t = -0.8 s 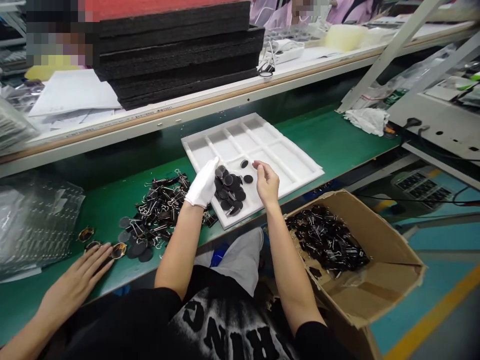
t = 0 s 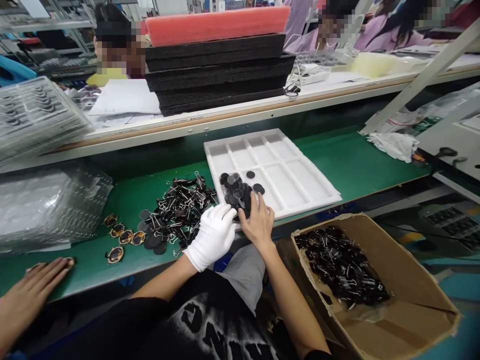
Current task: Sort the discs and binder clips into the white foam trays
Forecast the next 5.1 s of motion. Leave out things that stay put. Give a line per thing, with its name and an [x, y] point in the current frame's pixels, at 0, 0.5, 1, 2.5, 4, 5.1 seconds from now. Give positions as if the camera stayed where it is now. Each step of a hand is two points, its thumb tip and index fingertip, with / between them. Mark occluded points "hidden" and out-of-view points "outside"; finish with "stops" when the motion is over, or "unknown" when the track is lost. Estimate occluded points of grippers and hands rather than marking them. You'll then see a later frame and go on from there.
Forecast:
left hand: [232, 226]/[238, 213] [128, 232]/[139, 221] [88, 237]/[95, 238] [175, 229]/[162, 211] [124, 263]/[105, 242] [152, 205]/[151, 201]
right hand: [241, 209]/[252, 194] [249, 192]/[251, 183] [249, 195]/[253, 183] [227, 227]/[231, 219] [197, 236]/[196, 228] [206, 235]/[195, 232]

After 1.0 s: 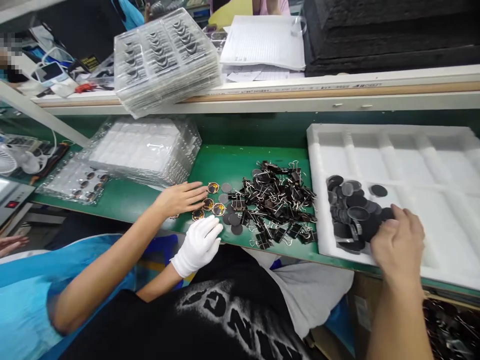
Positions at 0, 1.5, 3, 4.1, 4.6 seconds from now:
left hand: [188, 190]/[190, 192] [258, 214]/[251, 190] [201, 220]/[190, 196] [233, 177]/[232, 172] [231, 166]/[228, 165]
right hand: [387, 220]/[392, 201] [328, 243]/[334, 235] [281, 232]/[283, 224] [314, 247]/[304, 238] [241, 181]/[245, 180]

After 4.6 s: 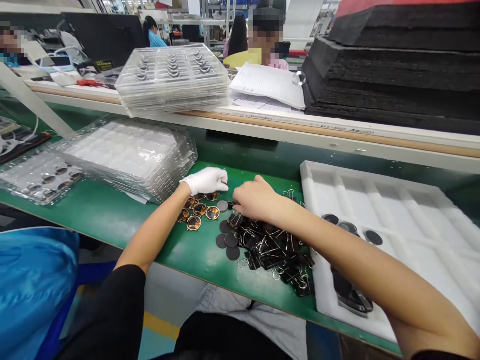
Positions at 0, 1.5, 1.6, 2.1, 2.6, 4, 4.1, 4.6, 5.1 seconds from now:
gold watch case with black disc: hidden [290, 192] [299, 194] [305, 203] [311, 205] [324, 196] [323, 195] [342, 194] [313, 205]
black binder clip: hidden hidden hidden hidden [269, 197] [306, 197] [306, 196] [336, 208] [314, 219]
left hand: [224, 187]/[221, 185] [286, 174]/[279, 178] [282, 186]/[261, 193] [277, 209]/[252, 208] [271, 202]/[247, 204] [299, 205]/[279, 213] [299, 201]/[280, 211] [267, 202]/[267, 193] [275, 191]/[268, 193]
right hand: [233, 204]/[237, 204] [294, 192]/[293, 188] [299, 195]/[301, 192] [304, 205]/[303, 197] [311, 206]/[305, 201] [320, 196]/[316, 191] [323, 195]/[317, 190] [342, 188]/[334, 192] [309, 202]/[302, 199]

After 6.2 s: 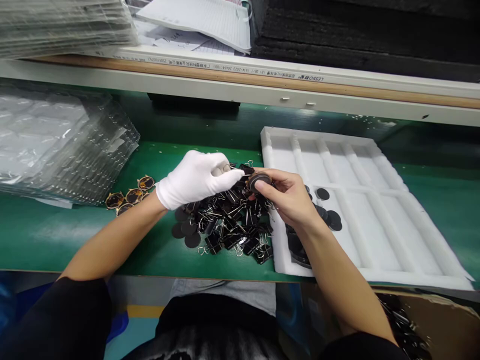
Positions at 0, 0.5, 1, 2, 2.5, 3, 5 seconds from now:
gold watch case with black disc: [259, 183] [265, 186] [267, 183] [273, 158] [283, 131] stops
black binder clip: hidden hidden [281, 190] [287, 154] [292, 133] stops
black binder clip: [245, 172] [249, 184] [251, 177] [258, 167] [273, 132] stops
left hand: [240, 173]/[220, 180] [240, 178]/[225, 184] [244, 173]/[243, 175] [240, 178]/[239, 151] [224, 172]/[225, 155] [150, 194]/[158, 180] [227, 180]/[229, 189]
right hand: [253, 184]/[249, 179] [253, 190]/[251, 186] [257, 189]/[250, 182] [272, 162]/[268, 157] [280, 136]/[281, 130] [299, 192]/[294, 179] [279, 165]/[273, 163]

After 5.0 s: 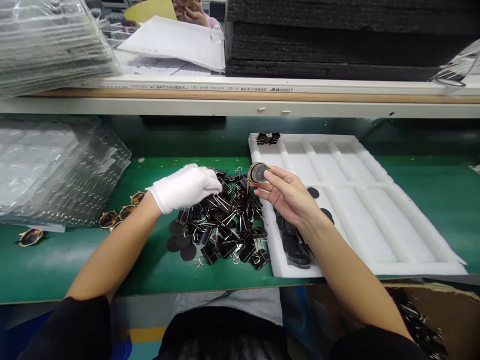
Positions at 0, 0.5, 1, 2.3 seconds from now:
gold watch case: [253, 176] [239, 195] [239, 185] [248, 187]
black disc: [259, 173] [243, 193] [251, 186] [251, 185]
left hand: [217, 189]/[220, 197] [243, 206]/[250, 183] [238, 193]/[250, 175] [247, 196]/[243, 173]
right hand: [261, 172]/[257, 170] [238, 193]/[231, 184] [251, 187]/[243, 176] [254, 174]/[249, 184]

